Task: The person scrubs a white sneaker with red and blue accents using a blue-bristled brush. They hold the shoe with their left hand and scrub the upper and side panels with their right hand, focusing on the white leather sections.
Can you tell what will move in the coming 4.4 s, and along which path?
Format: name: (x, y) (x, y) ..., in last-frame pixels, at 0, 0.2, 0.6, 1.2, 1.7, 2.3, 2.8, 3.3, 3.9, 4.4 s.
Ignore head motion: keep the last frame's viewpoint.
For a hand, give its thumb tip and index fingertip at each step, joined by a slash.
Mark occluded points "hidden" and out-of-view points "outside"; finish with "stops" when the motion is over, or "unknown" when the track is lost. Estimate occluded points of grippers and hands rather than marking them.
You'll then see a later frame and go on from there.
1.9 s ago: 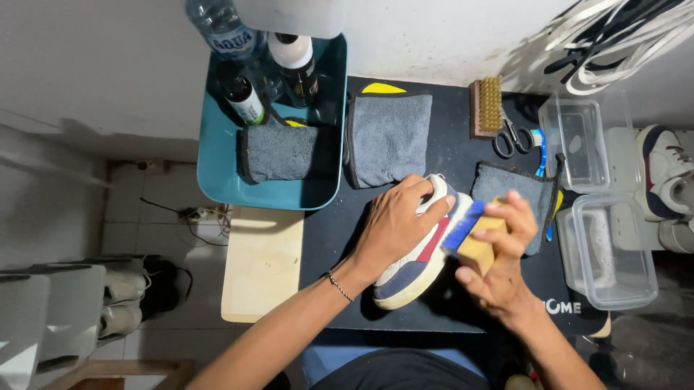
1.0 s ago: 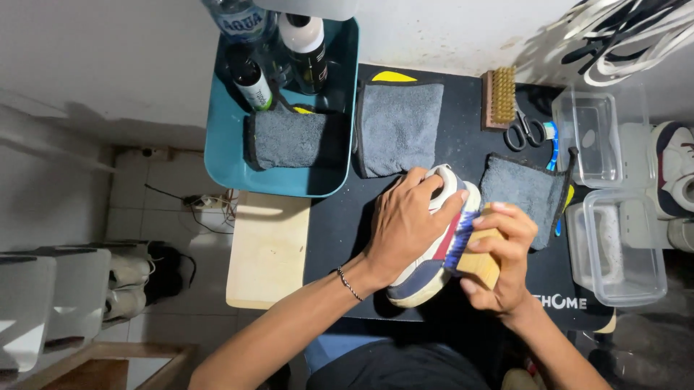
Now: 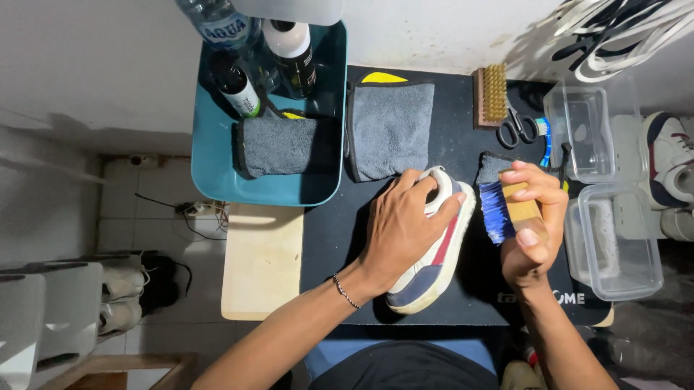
white sneaker with red and blue accents: (434, 245) (434, 237) (450, 239) (472, 257) (462, 257) (470, 259) (467, 268) (458, 261) (457, 261) (454, 269)
wooden brush with blue bristles: (512, 212) (529, 206) (541, 213) (562, 234) (544, 229) (560, 201) (550, 218) (526, 252) (500, 270) (525, 267)
left hand: (462, 198)/(437, 195) (456, 192)/(439, 197) (472, 214)/(456, 206) (507, 248)/(490, 225) (502, 239)/(483, 228) (500, 239)/(482, 227) (505, 248)/(485, 235) (496, 234)/(472, 227) (493, 225)/(468, 220) (494, 237)/(474, 228)
right hand: (524, 233)/(520, 200) (550, 232)/(541, 197) (563, 241)/(549, 202) (595, 272)/(548, 223) (536, 277)/(514, 226) (582, 214)/(553, 178) (565, 258)/(533, 215) (503, 289)/(507, 250) (463, 291)/(472, 284) (506, 301)/(503, 267)

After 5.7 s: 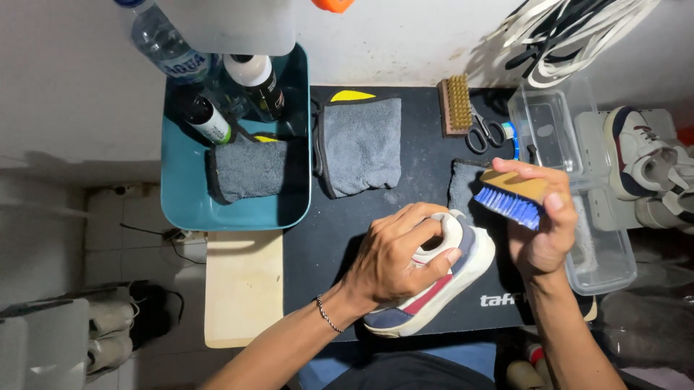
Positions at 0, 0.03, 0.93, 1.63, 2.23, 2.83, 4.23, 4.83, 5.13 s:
wooden brush with blue bristles: (514, 196) (516, 197) (499, 227) (499, 219) (506, 258) (493, 275) (529, 226) (522, 215) (508, 220)
left hand: (454, 252)/(443, 243) (454, 252)/(442, 243) (467, 263)/(452, 250) (463, 255)/(447, 246) (463, 247)/(448, 242) (462, 247)/(449, 240) (457, 253)/(446, 247) stops
right hand: (549, 202)/(523, 180) (554, 201)/(527, 177) (533, 234)/(500, 215) (532, 234)/(505, 211) (485, 296)/(481, 261) (483, 324)/(467, 285) (519, 254)/(511, 230) (572, 215)/(533, 189) (546, 223)/(510, 195)

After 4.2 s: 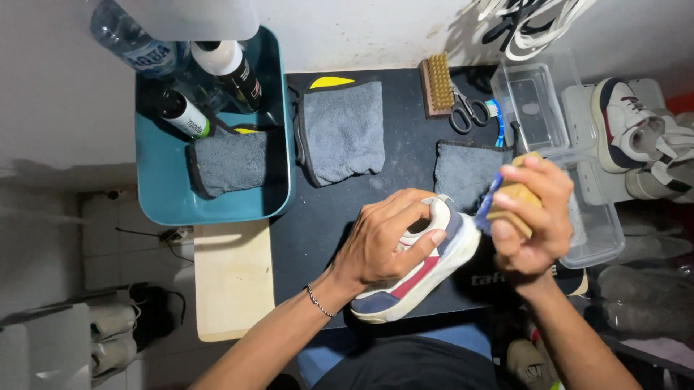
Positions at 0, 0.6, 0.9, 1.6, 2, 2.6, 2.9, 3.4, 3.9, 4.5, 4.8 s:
white sneaker with red and blue accents: (419, 263) (419, 262) (419, 260) (405, 252) (404, 250) (403, 253) (409, 251) (401, 243) (397, 243) (394, 240) (391, 223)
wooden brush with blue bristles: (511, 202) (504, 191) (489, 197) (470, 241) (443, 271) (481, 203) (487, 185) (430, 277) (417, 321) (454, 231) (440, 240)
left hand: (439, 234)/(430, 228) (434, 234)/(424, 228) (435, 231)/(425, 222) (433, 216)/(415, 214) (426, 210)/(409, 206) (428, 211)/(408, 208) (432, 216)/(411, 215) (415, 198)/(399, 204) (407, 195)/(388, 203) (401, 185)/(380, 193) (400, 186)/(379, 183)
right hand: (502, 231)/(494, 207) (552, 187)/(514, 165) (526, 197)/(491, 172) (450, 293)/(456, 250) (421, 305)/(426, 281) (460, 228)/(467, 200) (492, 200)/(488, 170) (416, 328)/(416, 294) (401, 358)/(404, 341) (454, 258)/(462, 233) (441, 277)/(445, 256)

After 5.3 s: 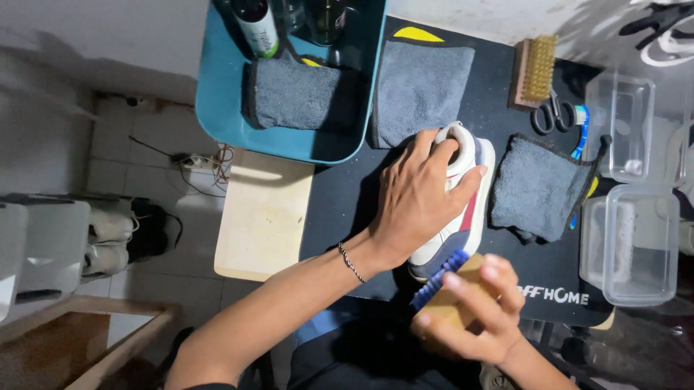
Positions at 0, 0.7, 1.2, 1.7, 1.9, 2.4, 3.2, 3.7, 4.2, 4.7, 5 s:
wooden brush with blue bristles: (452, 294) (467, 295) (455, 300) (566, 211) (584, 215) (587, 208) (498, 257) (519, 226) stops
left hand: (481, 168)/(459, 156) (479, 169)/(454, 160) (478, 171)/(454, 167) (478, 170)/(449, 173) (475, 164)/(442, 170) (484, 166)/(451, 170) (482, 175)/(457, 176) stops
right hand: (428, 322)/(432, 309) (448, 330)/(452, 298) (434, 328)/(441, 305) (589, 231)/(584, 200) (644, 236)/(588, 185) (655, 211)/(578, 182) (484, 304)/(511, 259) (498, 269)/(534, 224) (497, 270)/(531, 226) (496, 264)/(531, 223) (497, 262)/(533, 220)

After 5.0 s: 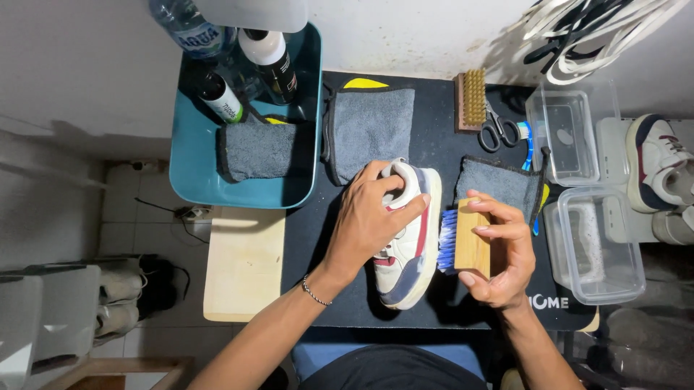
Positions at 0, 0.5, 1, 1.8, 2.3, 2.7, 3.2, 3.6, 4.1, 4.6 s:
wooden brush with blue bristles: (465, 239) (468, 236) (472, 239) (431, 290) (436, 283) (514, 227) (629, 265) (621, 247) (618, 242) (642, 249)
left hand: (425, 199)/(402, 206) (424, 197)/(403, 202) (424, 192)/(402, 194) (420, 191)/(406, 191) (418, 192)/(402, 188) (414, 191)/(395, 195) (415, 193)/(386, 204) (413, 192)/(391, 203) stops
right hand: (454, 277)/(481, 233) (458, 275)/(485, 230) (464, 279)/(496, 230) (430, 342)/(443, 284) (423, 334)/(449, 297) (552, 231)/(520, 196) (684, 266)/(594, 240) (614, 251)/(641, 243) (608, 242)/(641, 237) (642, 248)/(669, 242)

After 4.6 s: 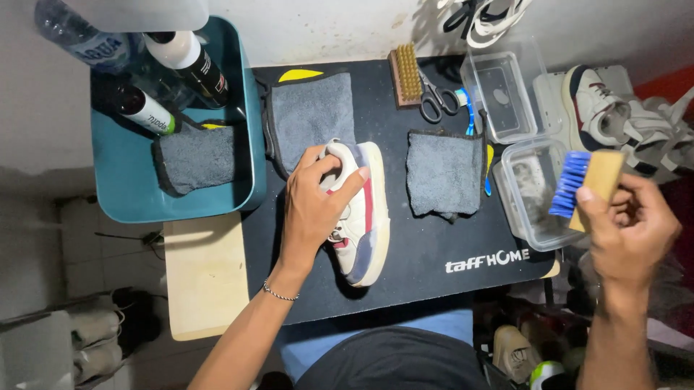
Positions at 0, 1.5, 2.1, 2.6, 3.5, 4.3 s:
white sneaker with red and blue accents: (357, 212) (358, 185) stops
wooden brush with blue bristles: (587, 188) (397, 222) (389, 257) (403, 210) (385, 252) (409, 174)
left hand: (362, 172)/(345, 184) (368, 147)/(356, 151) (369, 148)/(355, 147) (370, 148)/(353, 148) (368, 149)/(355, 152) (367, 153)/(357, 147)
right hand: (586, 187)/(608, 178) (372, 259)/(395, 233) (382, 297)/(394, 262) (380, 263)/(415, 220) (376, 277)/(388, 238) (399, 188)/(410, 167)

